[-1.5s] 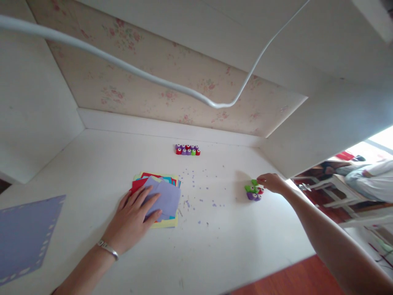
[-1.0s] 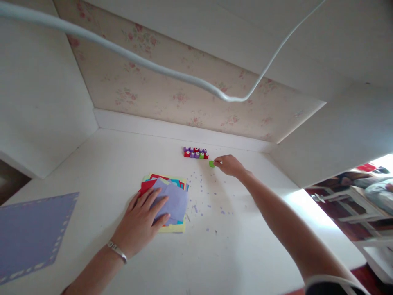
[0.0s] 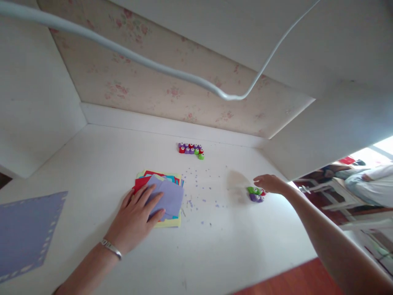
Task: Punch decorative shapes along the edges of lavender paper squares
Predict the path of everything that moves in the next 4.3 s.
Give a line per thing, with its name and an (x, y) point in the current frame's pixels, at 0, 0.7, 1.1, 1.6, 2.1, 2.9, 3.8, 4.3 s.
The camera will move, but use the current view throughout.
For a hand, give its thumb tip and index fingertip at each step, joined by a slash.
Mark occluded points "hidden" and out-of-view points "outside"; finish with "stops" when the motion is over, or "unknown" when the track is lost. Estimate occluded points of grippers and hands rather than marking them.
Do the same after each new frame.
red craft punch: (263, 193) (269, 194) (232, 168) (195, 158) (194, 156) (198, 156) stops

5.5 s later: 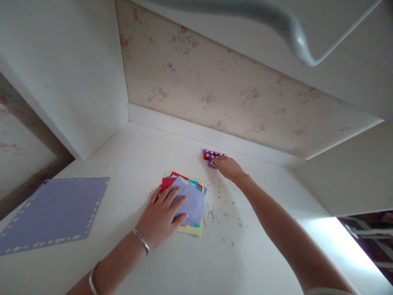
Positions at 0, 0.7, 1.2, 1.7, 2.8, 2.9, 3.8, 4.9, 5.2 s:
green craft punch: (283, 215) (283, 215) (283, 215) (283, 215) (283, 215) (277, 211) (222, 172) (208, 161) (208, 161)
green craft punch: (292, 219) (292, 219) (292, 219) (292, 219) (292, 219) (292, 219) (292, 219) (290, 220) (273, 208)
right hand: (215, 165)/(214, 166) (217, 164)/(216, 164) (216, 174)/(216, 171) (219, 173)/(219, 173) (250, 185)/(246, 184) (269, 195)/(265, 189) (228, 172)/(224, 173) (293, 223)/(287, 214) (275, 211)/(271, 205)

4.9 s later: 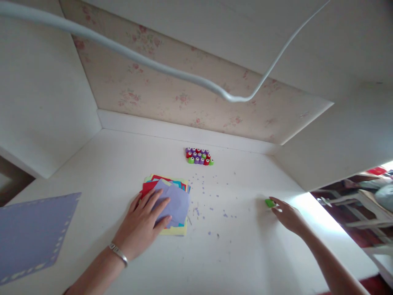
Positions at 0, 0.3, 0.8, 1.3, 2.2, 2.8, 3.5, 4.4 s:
green craft punch: (270, 203) (255, 195) (222, 170) (216, 163) (213, 158) stops
small lavender paper square: (176, 205) (176, 205) (176, 205) (176, 205) (176, 205) (176, 205) (181, 204) (205, 217)
larger lavender paper square: hidden hidden hidden hidden hidden hidden (168, 193) (165, 201)
left hand: (168, 217)/(170, 201) (168, 217)/(170, 200) (168, 216)/(171, 200) (168, 217)/(169, 200) (168, 216)/(170, 200) (166, 216)/(169, 200) (174, 205)/(171, 189) (201, 218)/(198, 214)
right hand: (273, 205)/(268, 198) (257, 197)/(254, 192) (224, 173)/(221, 167) (217, 166)/(214, 161) (221, 163)/(221, 157) (229, 191)/(226, 189) (226, 200)/(219, 198) (224, 198)/(218, 197)

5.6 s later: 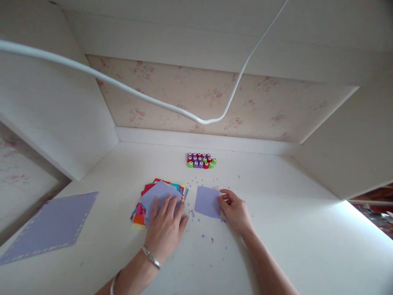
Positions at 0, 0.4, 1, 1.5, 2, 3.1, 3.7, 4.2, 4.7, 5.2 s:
green craft punch: (211, 165) (211, 165) (211, 165) (211, 165) (211, 165) (212, 165) (222, 189) (223, 197) stops
small lavender paper square: (209, 202) (207, 203) (207, 203) (205, 204) (205, 205) (199, 205) (202, 207) (209, 205) (209, 204) (209, 201)
left hand: (186, 216)/(188, 206) (177, 220)/(185, 210) (168, 220)/(180, 209) (181, 214)/(182, 207) (194, 220)/(199, 215) (196, 217)/(199, 218) (200, 222)/(206, 217) (202, 217)/(210, 211) (202, 216)/(209, 209) (201, 216)/(209, 207)
right hand: (219, 198)/(219, 193) (219, 198)/(217, 194) (218, 199)/(217, 194) (218, 199)/(216, 195) (217, 200)/(215, 195) (215, 168)/(208, 161) (224, 189)/(224, 186) (227, 200)/(223, 195) (228, 198)/(226, 192) (225, 199)/(223, 193)

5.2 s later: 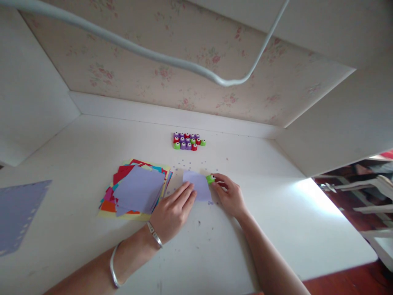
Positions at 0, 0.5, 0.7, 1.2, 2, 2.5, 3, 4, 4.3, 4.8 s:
small lavender paper square: (197, 186) (197, 187) (197, 187) (197, 188) (198, 186) (198, 187) (199, 191) (198, 197) stops
left hand: (188, 202)/(197, 193) (187, 202)/(197, 193) (187, 202)/(197, 193) (187, 202)/(197, 194) (187, 202)/(197, 193) (188, 202)/(198, 194) (191, 205)/(199, 198) (202, 216)/(204, 205) stops

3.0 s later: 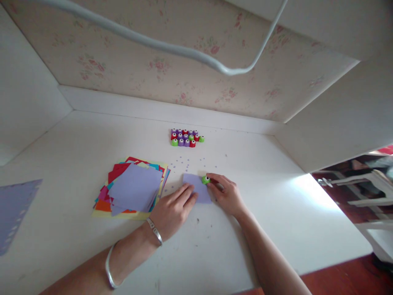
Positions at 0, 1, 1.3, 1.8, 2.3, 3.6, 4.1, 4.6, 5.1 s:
left hand: (189, 203)/(197, 196) (200, 214)/(202, 203) stops

